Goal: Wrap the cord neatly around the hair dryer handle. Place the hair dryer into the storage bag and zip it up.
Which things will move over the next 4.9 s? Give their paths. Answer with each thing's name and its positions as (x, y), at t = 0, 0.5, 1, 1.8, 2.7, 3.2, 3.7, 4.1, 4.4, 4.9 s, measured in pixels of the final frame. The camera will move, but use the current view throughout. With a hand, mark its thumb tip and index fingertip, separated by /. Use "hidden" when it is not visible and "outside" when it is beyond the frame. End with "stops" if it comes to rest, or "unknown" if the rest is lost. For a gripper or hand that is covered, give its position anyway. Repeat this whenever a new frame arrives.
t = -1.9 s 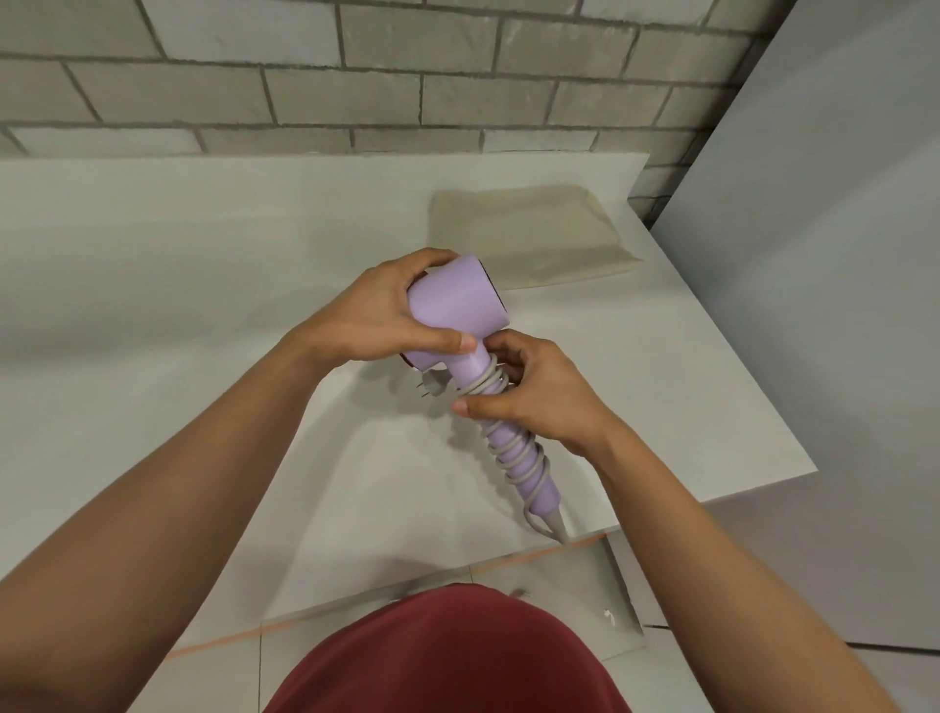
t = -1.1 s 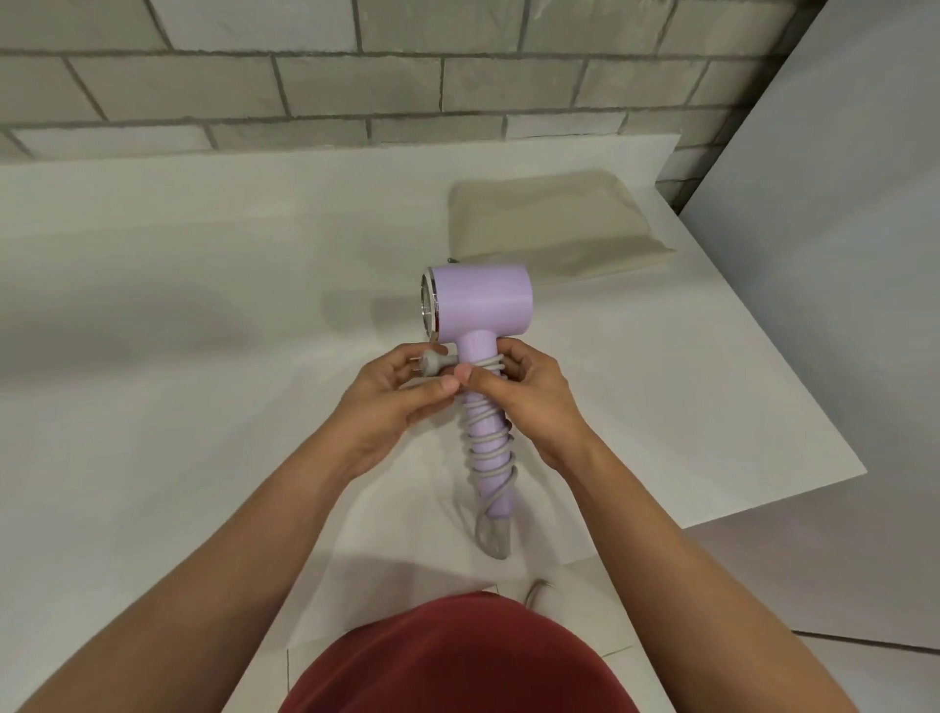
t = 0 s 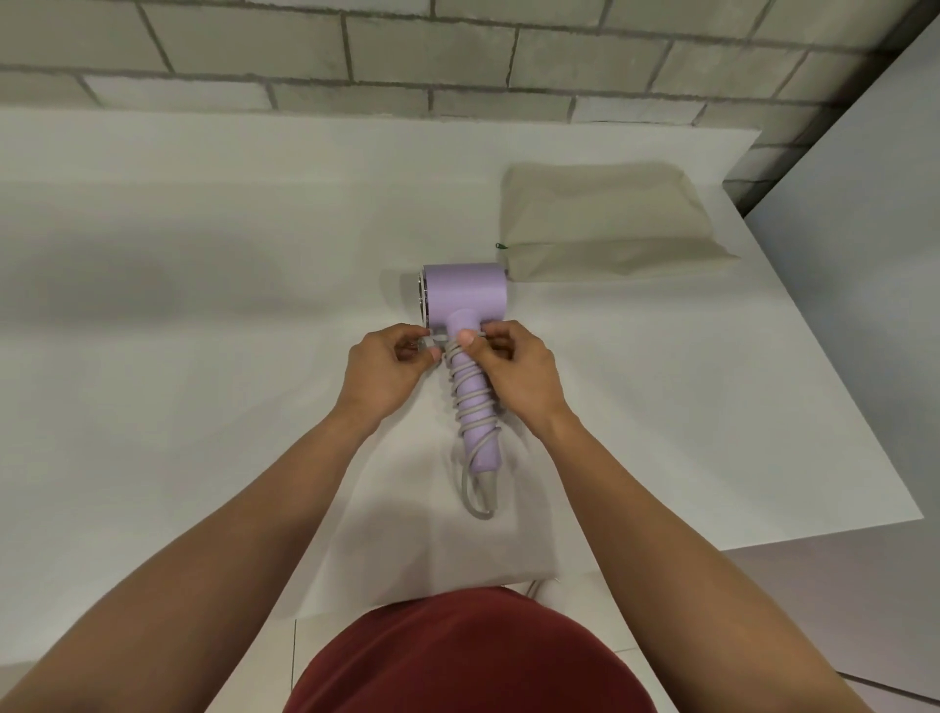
purple hair dryer with wrapped cord: (468, 357) (470, 332) stops
beige zippered storage bag: (609, 222) (609, 222) (609, 222) (624, 227) (658, 338) (670, 359) (672, 365) (669, 364) (667, 367) (661, 364)
left hand: (439, 350)/(429, 334) (426, 349)/(407, 327) (555, 273)/(564, 247) (540, 260)/(531, 241) (552, 352)/(552, 347) (556, 368)/(565, 358) (555, 396)/(577, 379) (568, 408)/(586, 398) (571, 398)/(579, 397) (570, 404)/(577, 389)
right hand: (462, 335)/(480, 336) (499, 353)/(498, 339) (687, 305)/(675, 304) (714, 286)/(704, 278) (803, 447)/(797, 430) (702, 396)/(694, 420) (572, 401)/(584, 406) (590, 408)/(579, 408) (608, 411)/(594, 414) (639, 410)/(631, 418)

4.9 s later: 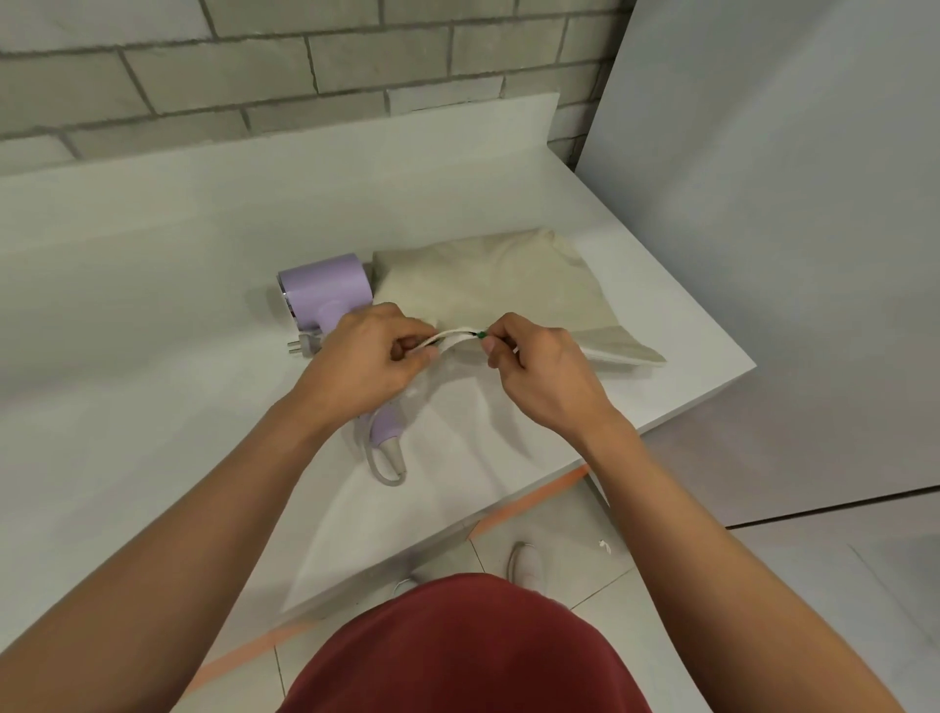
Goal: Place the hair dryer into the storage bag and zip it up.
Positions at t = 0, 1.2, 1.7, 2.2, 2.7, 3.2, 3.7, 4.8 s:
purple hair dryer with wrapped cord: (341, 318) (341, 318) (341, 318) (341, 318) (341, 318) (341, 318) (341, 318) (346, 343)
beige zippered storage bag: (502, 294) (500, 290) (511, 301) (507, 308) (504, 314) (473, 307) (469, 291) (461, 285)
left hand: (436, 351)/(439, 337) (382, 296)/(384, 297) (404, 289)/(408, 299) (392, 307)/(399, 302) (439, 273)/(420, 288) (410, 271)/(398, 288) (373, 338)/(399, 268) (357, 292)/(372, 221)
right hand: (494, 338)/(492, 348) (658, 323)/(650, 331) (645, 346)/(650, 315) (527, 358)/(530, 309) (544, 358)/(563, 284) (559, 288)/(559, 294) (556, 331)/(543, 288) (320, 347)/(344, 354)

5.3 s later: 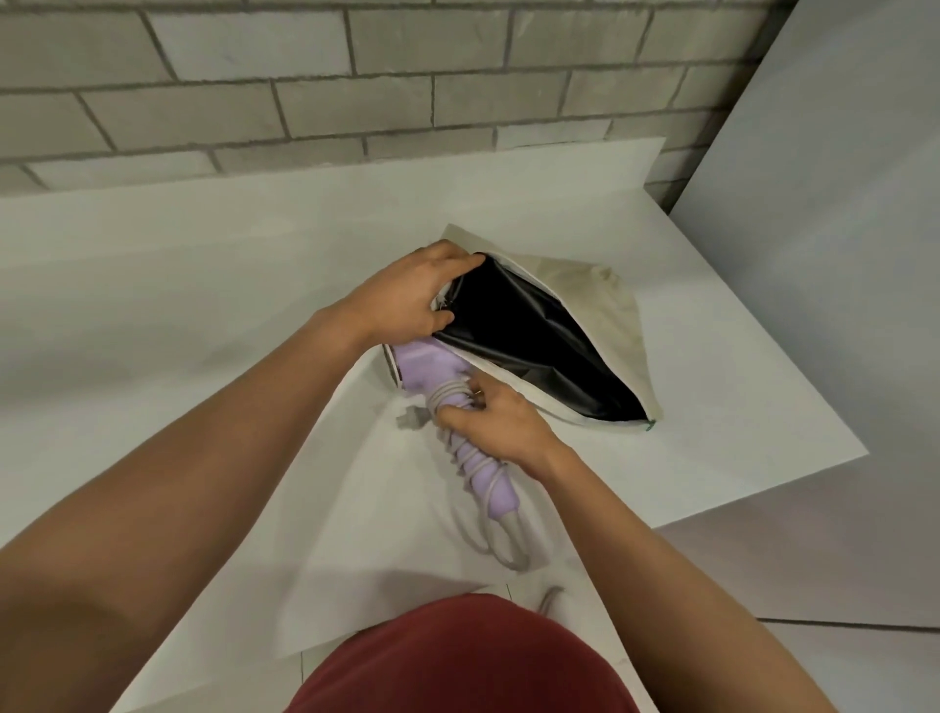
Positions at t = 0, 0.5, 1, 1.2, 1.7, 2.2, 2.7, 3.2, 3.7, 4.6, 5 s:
purple hair dryer with wrapped cord: (452, 404) (529, 454) (587, 408) (626, 390) (635, 399) (581, 382) (543, 381) (524, 384) (496, 370) (498, 320) (498, 320)
beige zippered storage bag: (551, 329) (545, 329) (533, 319) (533, 331) (542, 344) (539, 342) (535, 335) (525, 337) (531, 336) (536, 321) (532, 320)
left hand: (444, 316)/(477, 252) (441, 334)/(465, 264) (450, 346)/(474, 276) (440, 357)/(467, 291) (439, 399)/(481, 345) (478, 445)/(515, 379) (448, 428)/(473, 360) (436, 425)/(465, 359) (439, 419)/(463, 348) (431, 366)/(456, 301) (424, 361)/(454, 323)
right hand: (437, 411)/(452, 391) (527, 472)/(521, 469) (580, 401)/(562, 430) (616, 376)/(597, 396) (624, 382)/(619, 399) (591, 341)/(596, 345) (580, 358)/(574, 380) (538, 427)/(525, 382) (516, 387)/(522, 360) (580, 399)/(565, 388) (661, 399)/(644, 368)

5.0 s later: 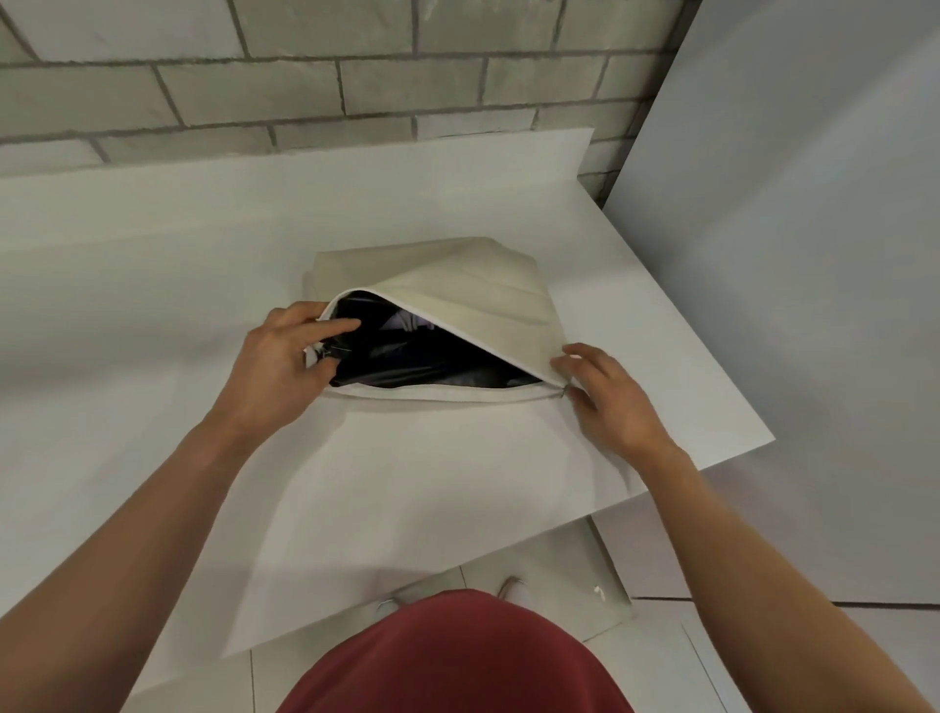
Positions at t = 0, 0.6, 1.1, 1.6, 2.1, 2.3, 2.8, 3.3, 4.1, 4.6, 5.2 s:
beige zippered storage bag: (441, 318) (455, 327) (459, 337) (455, 346) (470, 338) (460, 339) (459, 338) (468, 343) (450, 352) (465, 365) (481, 347)
left hand: (325, 362)/(354, 323) (323, 353)/(322, 336) (578, 386)/(547, 374) (593, 378)/(588, 390) (504, 356)/(502, 365) (509, 362)/(509, 372) (447, 358)/(446, 370) (388, 368)/(387, 376) (289, 346)/(286, 359) (355, 359)/(338, 340) (421, 377)/(421, 338)
right hand: (577, 393)/(559, 362) (615, 363)/(603, 349) (603, 376)/(602, 363) (603, 386)/(603, 379) (617, 401)/(614, 363) (521, 388)/(534, 342) (528, 377)/(527, 357) (474, 362)/(468, 360) (610, 434)/(590, 419) (592, 376)/(605, 366) (559, 409)/(569, 358)

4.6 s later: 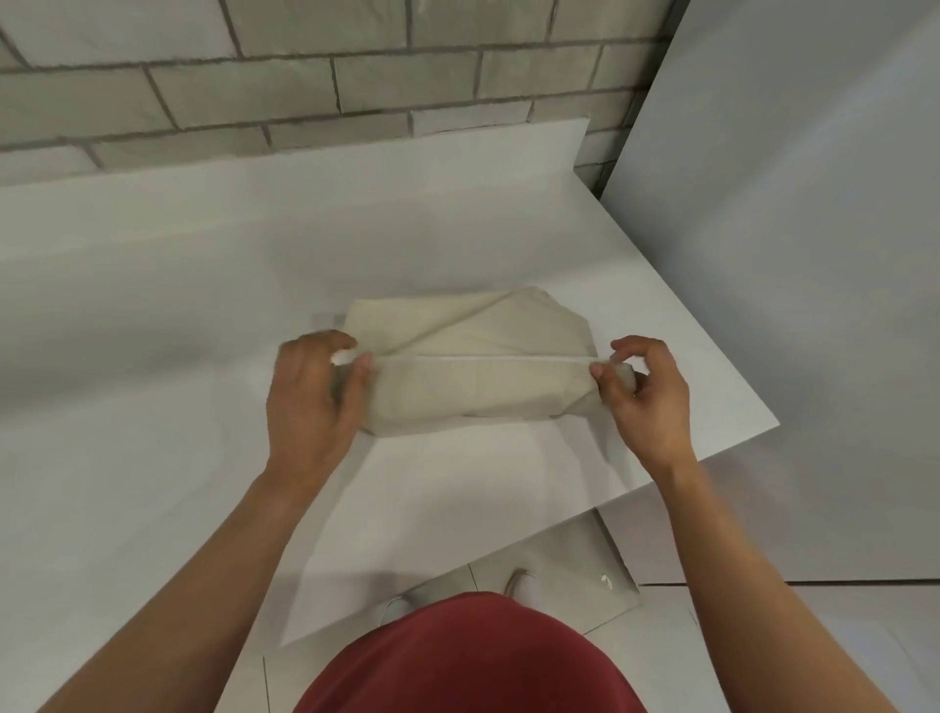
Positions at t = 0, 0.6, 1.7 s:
beige zippered storage bag: (473, 362) (486, 342) (489, 196)
left hand: (363, 359)/(346, 341) (428, 375)/(426, 335) (459, 235)/(439, 190)
right hand: (600, 368)/(612, 357) (567, 402)/(574, 350) (569, 228)/(558, 171)

